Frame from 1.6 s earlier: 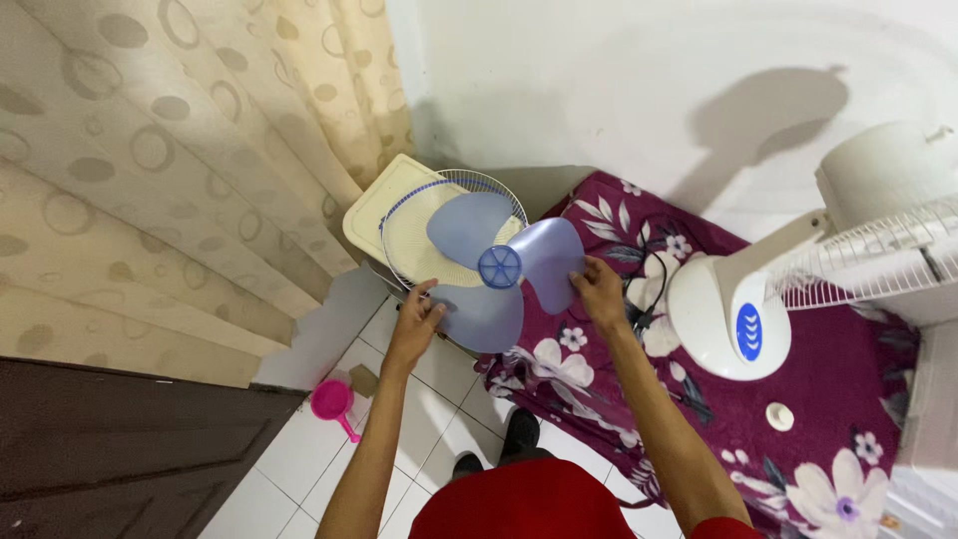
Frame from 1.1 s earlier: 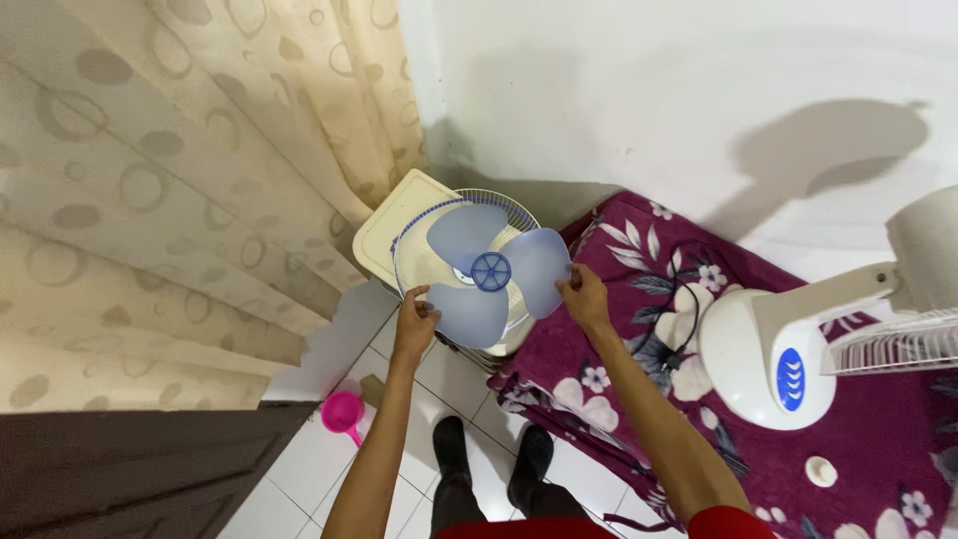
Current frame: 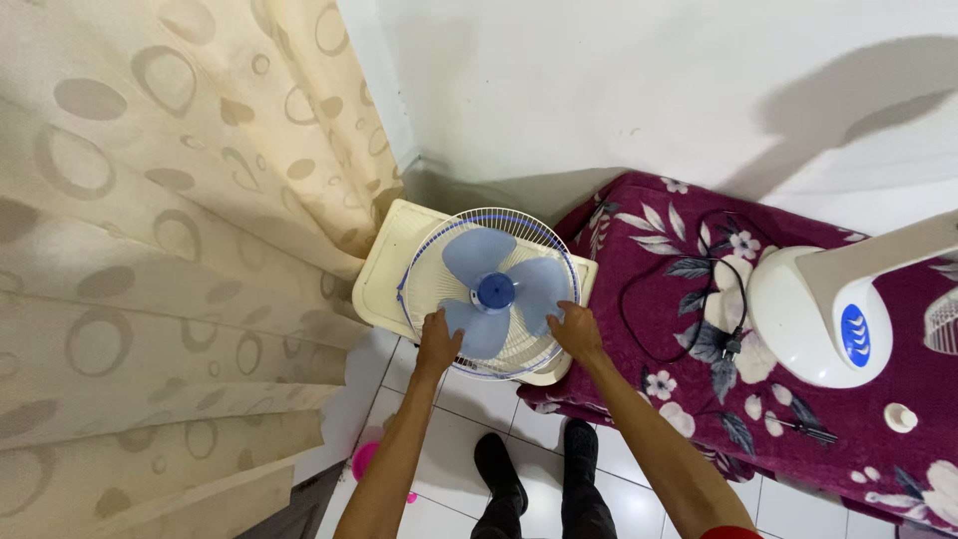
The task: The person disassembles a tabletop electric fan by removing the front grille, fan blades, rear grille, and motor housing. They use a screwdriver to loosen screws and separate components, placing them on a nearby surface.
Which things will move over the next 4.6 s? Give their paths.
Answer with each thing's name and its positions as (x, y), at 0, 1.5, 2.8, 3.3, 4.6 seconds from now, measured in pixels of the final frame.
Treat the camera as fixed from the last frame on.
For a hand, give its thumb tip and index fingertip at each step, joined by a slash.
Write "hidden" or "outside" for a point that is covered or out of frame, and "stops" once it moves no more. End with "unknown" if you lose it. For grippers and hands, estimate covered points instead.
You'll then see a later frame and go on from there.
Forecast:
blue three-blade fan propeller: (495, 290) (496, 313) stops
white wire rear grille: (943, 322) (943, 322) outside outside outside
white fan stand with motor: (853, 277) (853, 277) (853, 277) (856, 301) (937, 323)
left hand: (463, 328)/(442, 304) (897, 464)/(879, 374) outside (953, 291)/outside (889, 252)/(913, 226)
right hand: (548, 315)/(559, 301) (898, 469)/outside outside outside outside

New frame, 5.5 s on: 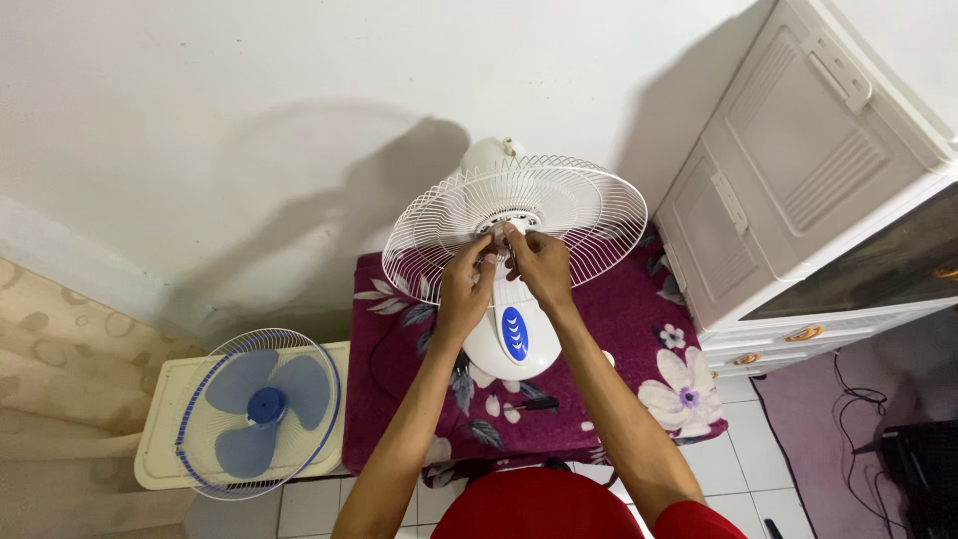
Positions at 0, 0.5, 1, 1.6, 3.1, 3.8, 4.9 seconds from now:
left hand: (491, 255)/(491, 235) (493, 257)/(500, 240) (425, 213)/(430, 190) (406, 223)/(411, 199) (499, 260)/(496, 240) (497, 256)/(498, 231) (492, 257)/(490, 244)
right hand: (507, 227)/(507, 252) (500, 230)/(508, 249) (492, 239)/(520, 244) (504, 229)/(506, 246) (515, 229)/(509, 252) (529, 230)/(511, 255) (516, 232)/(510, 251)

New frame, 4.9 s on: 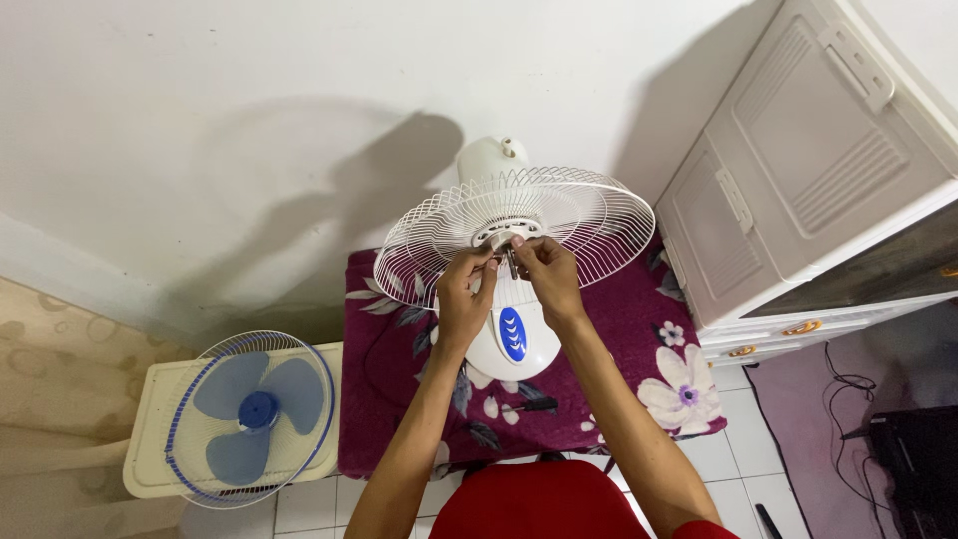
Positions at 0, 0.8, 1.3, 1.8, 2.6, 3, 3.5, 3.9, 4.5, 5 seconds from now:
left hand: (494, 262)/(492, 248) (499, 270)/(496, 250) (499, 267)/(496, 248) (494, 263)/(494, 242) (495, 263)/(493, 246) (489, 263)/(484, 245) (412, 265)/(376, 248) (404, 246)/(400, 231) stops

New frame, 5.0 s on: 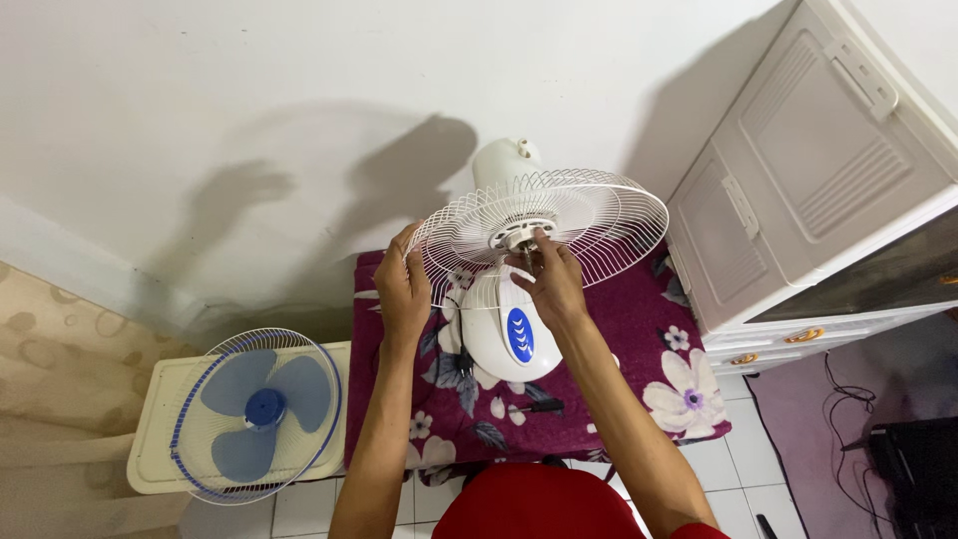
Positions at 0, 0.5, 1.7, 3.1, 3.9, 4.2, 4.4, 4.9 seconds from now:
white plastic ring nut: (521, 238) (523, 239) (517, 243) (524, 236) (519, 238) (526, 235) (525, 239) (528, 256)
left hand: (416, 248)/(418, 224) (416, 248)/(417, 223) (481, 282)/(473, 267) (492, 256)/(484, 238) (494, 256)/(485, 237) (500, 258)/(498, 238) (506, 258)/(501, 229) (507, 261)/(501, 231)
right hand: (541, 232)/(533, 244) (546, 246)/(534, 264) (519, 236)/(513, 254) (514, 237)/(539, 241) (534, 234)/(540, 245) (518, 236)/(537, 240) (512, 245)/(537, 238) (538, 263)/(541, 251)

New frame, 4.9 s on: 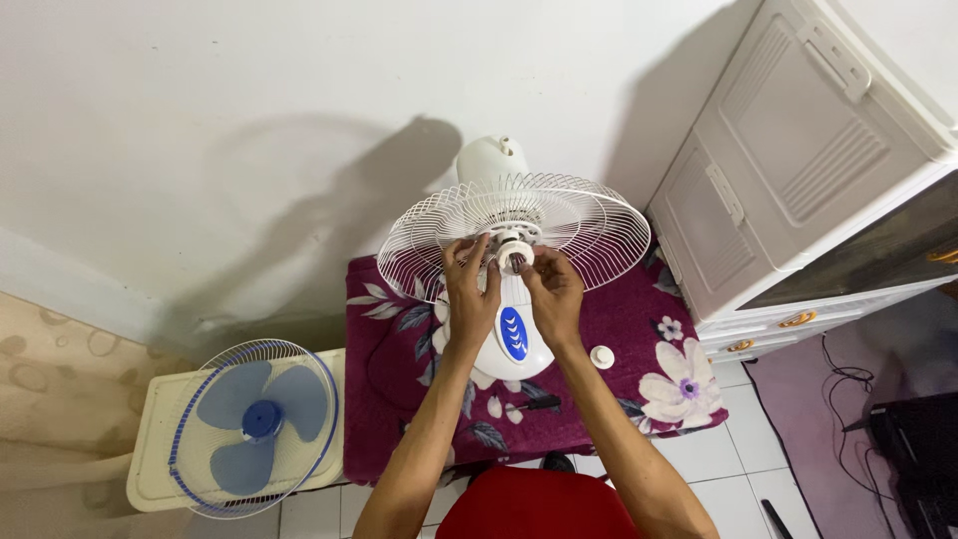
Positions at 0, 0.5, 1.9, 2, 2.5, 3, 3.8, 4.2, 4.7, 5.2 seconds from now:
white wire rear grille: (512, 234) (511, 234) (510, 238) (510, 238) (510, 238) (510, 238) (510, 238) (510, 238) (519, 237) (529, 263)
white plastic ring nut: (515, 258) (544, 269) (554, 344) (566, 348) (571, 353) (594, 334) (608, 335) stops
white blade cap knob: (602, 356) (602, 356) (602, 356) (602, 356) (605, 350) (626, 333) stops
left hand: (495, 263)/(487, 233) (496, 269)/(486, 234) (545, 348)/(541, 335) (556, 353)/(550, 339) (566, 356)/(558, 347) (587, 339)/(581, 331) (520, 348)/(515, 338) (425, 309)/(390, 298) (403, 273)/(404, 258) (399, 293)/(403, 274)
right hand: (526, 264)/(529, 251) (549, 275)/(558, 244) (548, 363)/(567, 333) (560, 367)/(575, 338) (594, 367)/(607, 342) (618, 341)/(626, 327) (623, 361)/(628, 349) (631, 285)/(635, 274) (636, 244)/(631, 241) (664, 256)/(655, 258)

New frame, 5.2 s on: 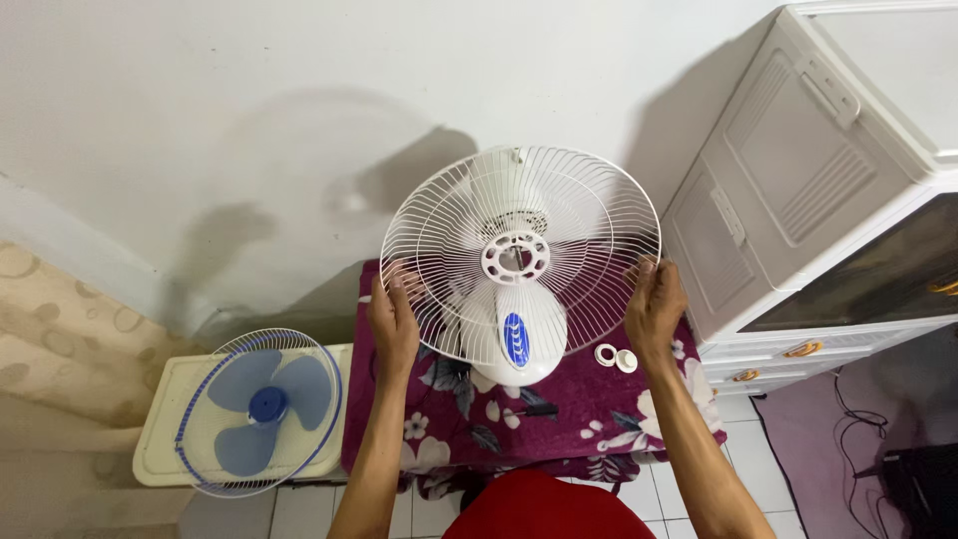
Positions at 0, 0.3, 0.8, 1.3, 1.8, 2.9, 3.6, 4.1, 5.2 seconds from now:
white wire rear grille: (516, 256) (524, 288) (493, 355) (375, 388) (264, 411) (253, 392) (256, 402) stops
left hand: (396, 279)/(402, 263) (401, 305)/(406, 285) (372, 407)/(377, 385) (278, 469)/(284, 445) (190, 493)/(191, 479) (211, 464)/(204, 459) (238, 432)/(221, 419) (387, 363)/(390, 347) (507, 264)/(475, 244)
right hand: (646, 261)/(638, 264) (662, 291)/(651, 292) (616, 382)/(626, 349) (488, 434)/(501, 393) (364, 432)/(375, 401) (327, 384)/(336, 365) (367, 398)/(372, 382) (503, 377)/(510, 364) (546, 253)/(549, 227)

